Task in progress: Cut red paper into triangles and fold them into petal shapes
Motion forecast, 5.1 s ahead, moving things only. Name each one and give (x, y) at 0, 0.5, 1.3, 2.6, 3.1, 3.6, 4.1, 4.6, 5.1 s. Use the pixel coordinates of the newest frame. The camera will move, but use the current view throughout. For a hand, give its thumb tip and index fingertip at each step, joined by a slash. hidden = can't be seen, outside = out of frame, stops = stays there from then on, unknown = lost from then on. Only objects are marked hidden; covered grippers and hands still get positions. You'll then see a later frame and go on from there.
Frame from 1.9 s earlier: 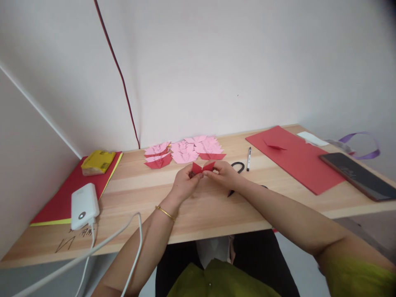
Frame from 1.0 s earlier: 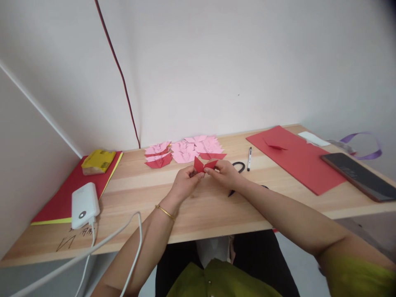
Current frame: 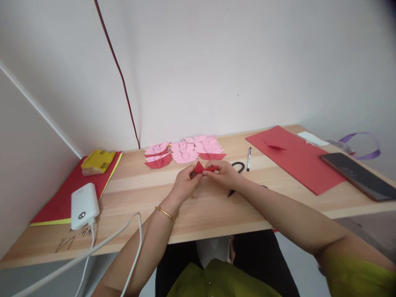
left hand: (204, 174)/(203, 174) (199, 171)/(198, 172) (201, 182)/(204, 177) (205, 175)/(205, 175) (205, 175)/(204, 175) (204, 179)/(201, 181) (203, 175)/(202, 178) (201, 177)/(203, 176) (204, 174)/(203, 176)
right hand: (204, 172)/(206, 174) (211, 163)/(210, 156) (208, 174)/(207, 175) (207, 169)/(210, 166) (207, 172)/(206, 164) (207, 171)/(205, 168) (205, 174)/(205, 170) stops

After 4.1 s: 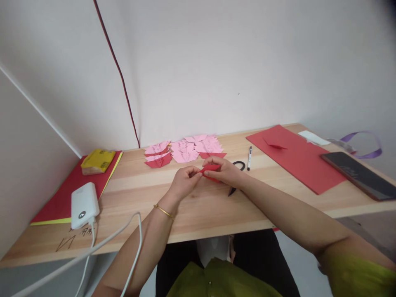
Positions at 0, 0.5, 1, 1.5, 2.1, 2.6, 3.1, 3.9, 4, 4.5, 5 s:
folded red paper petal: (209, 168) (209, 171) (208, 172) (208, 170) (208, 166) (206, 169) (207, 166) (210, 167) (208, 168) (208, 176) (199, 162)
left hand: (203, 174)/(202, 177) (201, 177)/(203, 175) (204, 174)/(203, 176) (202, 172)/(201, 176) (202, 172)/(204, 174) (204, 173)/(204, 176) (202, 172)/(203, 175) (206, 173)/(208, 176) (206, 173)/(208, 177) (207, 179)/(206, 183) (200, 169)/(198, 170)
right hand: (205, 173)/(205, 169) (206, 173)/(205, 172) (206, 174)/(206, 172) (207, 169)/(205, 165) (206, 169)/(205, 171) (206, 168)/(206, 171) (207, 167)/(205, 169) (209, 166)/(209, 172) (208, 167)/(209, 173) (206, 170)/(210, 179) (214, 154)/(208, 168)

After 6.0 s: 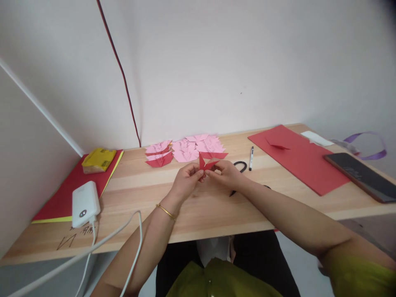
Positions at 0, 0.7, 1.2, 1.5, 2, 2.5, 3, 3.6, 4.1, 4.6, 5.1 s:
right hand: (207, 171)/(207, 174) (206, 173)/(209, 174) (206, 172)/(206, 170) (207, 169)/(206, 169) (205, 172)/(205, 168) (205, 171)/(204, 170) (206, 170)/(206, 171) (207, 169)/(208, 170) (206, 171)/(206, 166) (208, 170)/(208, 168) (207, 171)/(204, 169)

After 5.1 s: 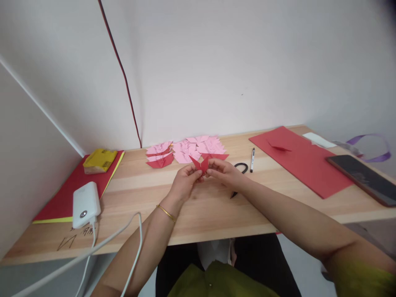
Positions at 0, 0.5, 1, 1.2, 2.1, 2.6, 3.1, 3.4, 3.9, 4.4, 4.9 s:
folded red paper petal: (202, 166) (204, 168) (199, 173) (200, 173) (202, 176) (203, 172) (202, 170) (201, 170) (200, 169) (199, 173) (199, 173)
left hand: (204, 172)/(204, 171) (206, 174)/(204, 173) (204, 172)/(201, 174) (203, 172)/(201, 175) (204, 173)/(204, 180) (210, 178)/(209, 176) (209, 179)/(208, 177) (208, 177)/(207, 177) (205, 175)/(204, 175) (208, 176)/(205, 178) (204, 173)/(202, 174)
right hand: (208, 173)/(204, 170) (207, 173)/(209, 173) (208, 174)/(205, 172) (209, 175)/(205, 175) (208, 173)/(210, 179) (210, 171)/(214, 177) (208, 174)/(210, 177) (208, 175)/(209, 177) (208, 173)/(210, 175) (210, 180)/(216, 182) (209, 176)/(209, 181)

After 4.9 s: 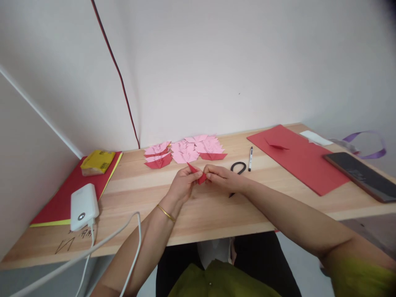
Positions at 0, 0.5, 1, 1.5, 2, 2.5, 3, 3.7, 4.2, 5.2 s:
folded red paper petal: (197, 173) (197, 173) (198, 167) (200, 167) (201, 167) (201, 167) (203, 168) (200, 166) (201, 168) (197, 167)
right hand: (207, 176)/(207, 181) (205, 175)/(208, 178) (207, 170)/(208, 168) (209, 167)/(208, 167) (208, 168)/(206, 165) (206, 175)/(204, 170) (206, 173)/(205, 174) (206, 170)/(206, 173) (207, 169)/(204, 166) (206, 173)/(199, 169)

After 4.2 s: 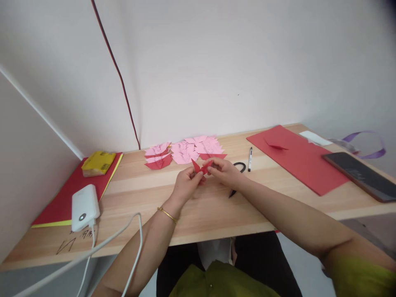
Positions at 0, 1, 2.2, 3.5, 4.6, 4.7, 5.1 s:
folded red paper petal: (201, 168) (197, 167) (203, 170) (203, 177) stops
right hand: (208, 169)/(204, 166) (207, 173)/(199, 170) (207, 171)/(208, 173) (206, 173)/(203, 167) (206, 173)/(209, 176) stops

